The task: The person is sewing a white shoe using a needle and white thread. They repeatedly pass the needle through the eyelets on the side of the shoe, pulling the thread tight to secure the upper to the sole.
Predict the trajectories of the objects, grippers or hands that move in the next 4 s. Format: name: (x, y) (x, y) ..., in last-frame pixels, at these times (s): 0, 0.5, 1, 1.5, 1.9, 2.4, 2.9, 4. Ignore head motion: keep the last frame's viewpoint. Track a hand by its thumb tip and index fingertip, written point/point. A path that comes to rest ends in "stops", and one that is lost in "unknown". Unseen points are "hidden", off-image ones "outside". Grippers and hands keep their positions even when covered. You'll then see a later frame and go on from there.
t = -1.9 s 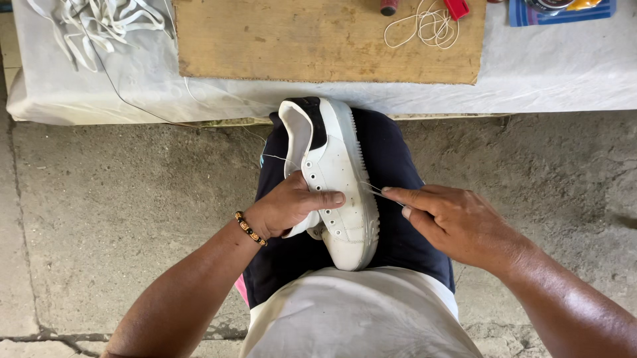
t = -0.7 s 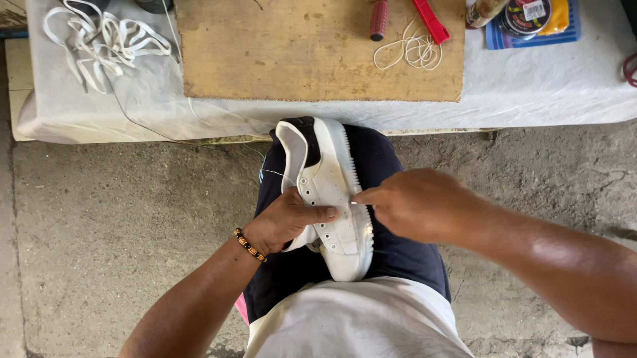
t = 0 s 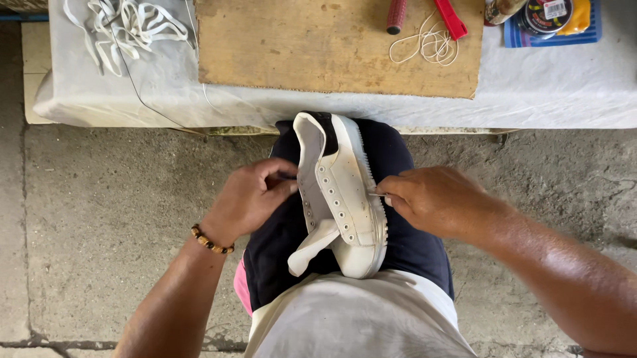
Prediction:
stitching awl with dark handle: (384, 195) (378, 197) (376, 196) (385, 193) (401, 204) (398, 198) (388, 186) (424, 204)
white stitching thread: (289, 180) (317, 175) (284, 175) (283, 173) (379, 194) (379, 188) (376, 185) (388, 184)
left hand: (297, 184)/(300, 170) (312, 172)/(316, 174) (331, 197)/(342, 192) (347, 205)/(358, 200) (346, 204)/(344, 194) (291, 195)/(297, 195) (296, 184)/(285, 184) (348, 203)/(350, 193)
right hand: (388, 194)/(377, 185) (382, 193)/(376, 187) (378, 200)/(371, 181) (378, 194)/(400, 199) (395, 192)/(398, 210) (400, 198)/(389, 196) (395, 188)/(387, 181) (420, 191)/(400, 192)

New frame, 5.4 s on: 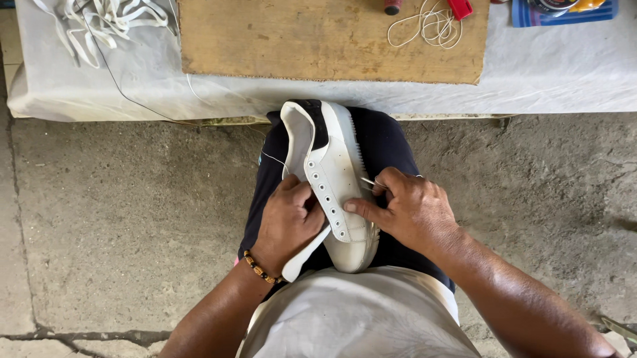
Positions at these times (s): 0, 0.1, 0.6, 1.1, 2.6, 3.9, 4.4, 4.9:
stitching awl with dark handle: (375, 184) (372, 185) (424, 179) (393, 206) (376, 194) (380, 193) (425, 204) (383, 187)
white stitching thread: (366, 189) (365, 191) (382, 188) (375, 193) (376, 199) (268, 184) (389, 189) (377, 189)
left hand: (323, 197)/(313, 205) (315, 200)/(308, 214) (338, 212)/(345, 197) (349, 210)/(354, 195) (291, 195)/(294, 189) (335, 201)/(339, 202) (339, 200)/(341, 195) (275, 189)/(278, 182)
right hand: (349, 205)/(380, 195) (347, 205)/(378, 196) (417, 176)/(403, 167) (406, 211)/(385, 193) (389, 194)/(375, 187) (370, 193)/(389, 192) (431, 179)/(417, 208) (396, 189)/(387, 184)

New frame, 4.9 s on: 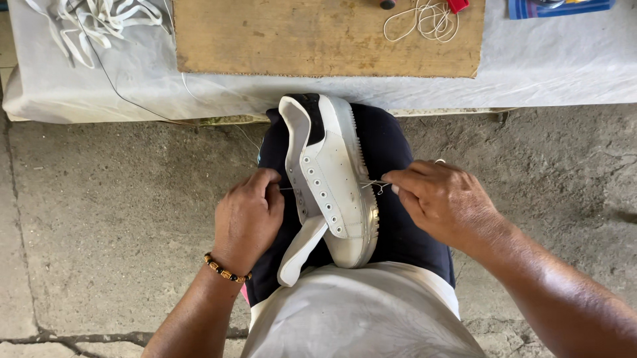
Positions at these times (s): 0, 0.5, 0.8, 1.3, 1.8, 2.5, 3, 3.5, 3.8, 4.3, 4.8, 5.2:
stitching awl with dark handle: (383, 183) (391, 191) (427, 204) (478, 177) (429, 211) (384, 181) (407, 188) (397, 206) (389, 203) (366, 200) (374, 196) (377, 194)
white stitching thread: (377, 186) (376, 192) (386, 180) (398, 156) (385, 196) (369, 191) (380, 185) (381, 199) (379, 198) (377, 206) (380, 202) (292, 188)
left hand: (275, 187)/(277, 181) (288, 190)/(283, 188) (292, 187)/(290, 171) (327, 196)/(333, 171) (337, 202)/(335, 195) (300, 190)/(284, 209) (354, 212)/(359, 199) (352, 211)/(359, 193) (351, 213)/(358, 199) (348, 213)/(353, 201) (333, 197)/(336, 194) (269, 183)/(278, 187)
right hand: (396, 185)/(387, 180) (400, 190)/(388, 185) (423, 185)/(401, 186) (483, 131)/(476, 85) (429, 191)/(412, 207) (365, 210)/(383, 193) (419, 201)/(397, 182) (415, 211)/(391, 195) (420, 217)/(389, 198) (400, 204)/(372, 198) (395, 194)/(373, 185) (385, 196)/(374, 185)

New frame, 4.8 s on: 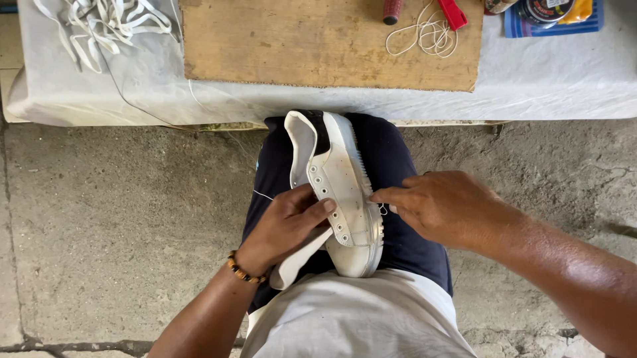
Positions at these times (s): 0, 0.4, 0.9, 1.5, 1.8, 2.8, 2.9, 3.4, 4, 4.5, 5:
stitching awl with dark handle: (376, 202) (378, 200) (374, 201) (388, 192) (431, 209) (388, 200) (393, 192) (435, 209) (481, 179) (426, 226) (380, 195)
white stitching thread: (382, 208) (297, 193) (271, 195) (373, 191) (394, 192) (375, 198) (381, 194) (392, 187) (393, 166) (408, 187) (372, 199)
left hand: (336, 202)/(339, 199) (275, 187)/(283, 192) (338, 206)/(346, 204) (347, 203)/(342, 192) (349, 211)/(356, 206) (296, 192)/(282, 207) (297, 191)/(283, 207) (299, 189)/(288, 203) (289, 195)/(278, 214) (325, 218)/(327, 210) (315, 207)/(297, 213)
right hand: (397, 201)/(375, 192) (387, 203)/(375, 192) (378, 200)/(365, 183) (373, 218)/(397, 211) (434, 177)/(424, 206) (397, 196)/(383, 193) (403, 195)/(394, 194) (430, 187)/(409, 189) (507, 128)/(511, 78) (430, 201)/(441, 224) (355, 213)/(388, 207)

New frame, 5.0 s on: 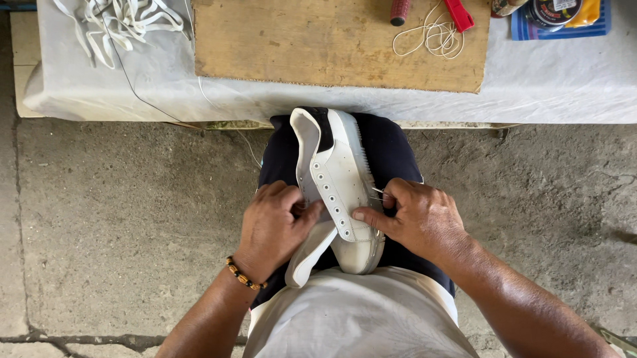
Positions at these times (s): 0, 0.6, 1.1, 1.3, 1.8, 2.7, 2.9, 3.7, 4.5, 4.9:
stitching awl with dark handle: (383, 194) (432, 180) (402, 212) (402, 213) (381, 206) (393, 196) (389, 197) (378, 200) (433, 216) (392, 195)
white stitching thread: (375, 198) (390, 168) (388, 198) (389, 198) (381, 196) (259, 191) (306, 208) (274, 187) (394, 195) (379, 191)
left hand: (318, 204)/(301, 210) (312, 175)/(317, 173) (349, 207)/(363, 199) (351, 208)/(364, 200) (347, 212)/(355, 209) (328, 194)/(314, 190) (306, 207)/(305, 205) (358, 207)/(362, 202) (339, 212)/(332, 206) (293, 189)/(279, 201)
right hand: (358, 212)/(391, 207) (424, 170)/(411, 160) (418, 226)/(393, 206) (419, 225)/(392, 206) (407, 211)/(380, 206) (405, 197)/(386, 192) (395, 197)/(388, 193) (381, 202)/(373, 187) (426, 189)/(424, 216) (405, 196)/(392, 193)

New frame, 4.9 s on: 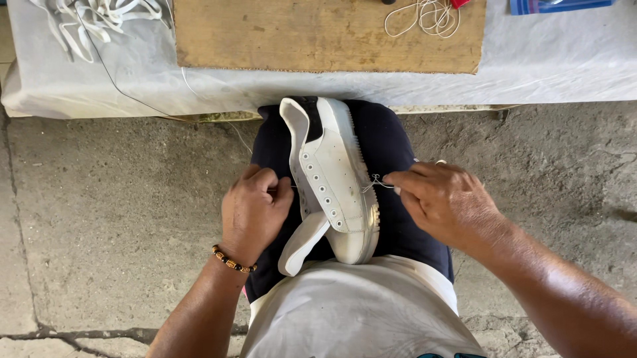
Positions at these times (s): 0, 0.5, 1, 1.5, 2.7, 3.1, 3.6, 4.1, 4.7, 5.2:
stitching awl with dark handle: (388, 185) (396, 191) (451, 182) (487, 181) (381, 184) (435, 178) (400, 207) (400, 207) (370, 200) (378, 196)
white stitching thread: (375, 182) (379, 189) (403, 176) (394, 155) (369, 194) (395, 178) (386, 198) (388, 198) (377, 191) (382, 189)
left hand: (287, 182)/(273, 195) (292, 184)/(280, 199) (308, 198)/(292, 212) (313, 201)/(301, 210) (301, 189)/(282, 203) (339, 198)/(345, 191) (348, 205)/(362, 197) (349, 206)/(362, 195) (342, 210)/(353, 197) (352, 202)/(358, 191)
right hand: (401, 186)/(388, 183) (409, 190)/(398, 188) (453, 173)/(438, 170) (485, 133)/(456, 130) (359, 205)/(385, 201) (426, 183)/(410, 177) (418, 222)/(392, 197) (418, 219)/(390, 198) (400, 209)/(371, 198) (402, 196)/(380, 192)

